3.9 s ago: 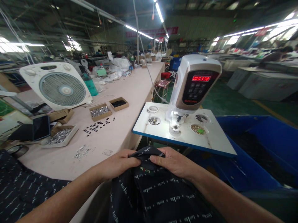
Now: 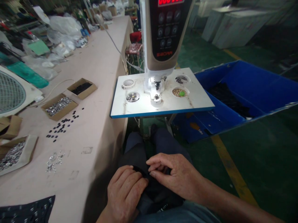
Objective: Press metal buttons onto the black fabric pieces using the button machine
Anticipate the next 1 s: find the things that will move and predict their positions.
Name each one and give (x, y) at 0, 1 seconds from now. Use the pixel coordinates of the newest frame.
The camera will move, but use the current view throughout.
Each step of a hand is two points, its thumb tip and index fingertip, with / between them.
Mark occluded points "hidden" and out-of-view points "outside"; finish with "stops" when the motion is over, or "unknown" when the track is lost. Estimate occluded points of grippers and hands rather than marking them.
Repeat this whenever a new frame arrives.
left hand: (141, 187)/(148, 183) (139, 173)/(142, 174)
right hand: (155, 172)/(145, 166) (154, 178)/(140, 161)

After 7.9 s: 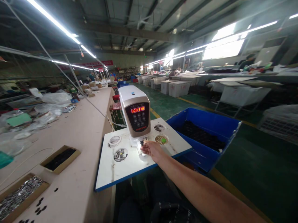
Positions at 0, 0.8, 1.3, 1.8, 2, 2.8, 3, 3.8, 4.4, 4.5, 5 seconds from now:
black printed fabric piece: hidden (160, 207) (163, 187) (159, 178) (160, 173) (155, 171) (153, 169) (151, 171) stops
right hand: (144, 142)/(145, 144) (154, 187)/(150, 186) (148, 159)/(151, 162) (151, 163)/(151, 160) (156, 159)/(153, 160) (145, 146)/(148, 151) (143, 145)/(147, 149) (143, 145)/(146, 148) (143, 145)/(146, 148) (143, 145)/(145, 147) (143, 144)/(146, 145)

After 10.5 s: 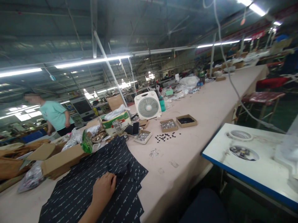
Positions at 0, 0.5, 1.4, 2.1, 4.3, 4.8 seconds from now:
black printed fabric piece: (98, 183) (147, 196) outside outside hidden hidden
left hand: (114, 176)/(114, 180) outside/(178, 219) (225, 197)/(221, 204) (216, 214)/(220, 211) unknown

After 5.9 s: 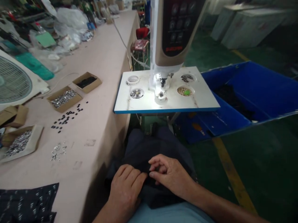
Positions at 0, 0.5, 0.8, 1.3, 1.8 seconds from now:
left hand: (143, 183)/(148, 176) (141, 182)/(148, 180) (141, 181)/(148, 180) (138, 182)/(147, 180) (138, 176)/(143, 175)
right hand: (151, 174)/(148, 164) (153, 173)/(148, 164) (152, 174)/(145, 163) (153, 176)/(143, 168) (150, 189)/(140, 166)

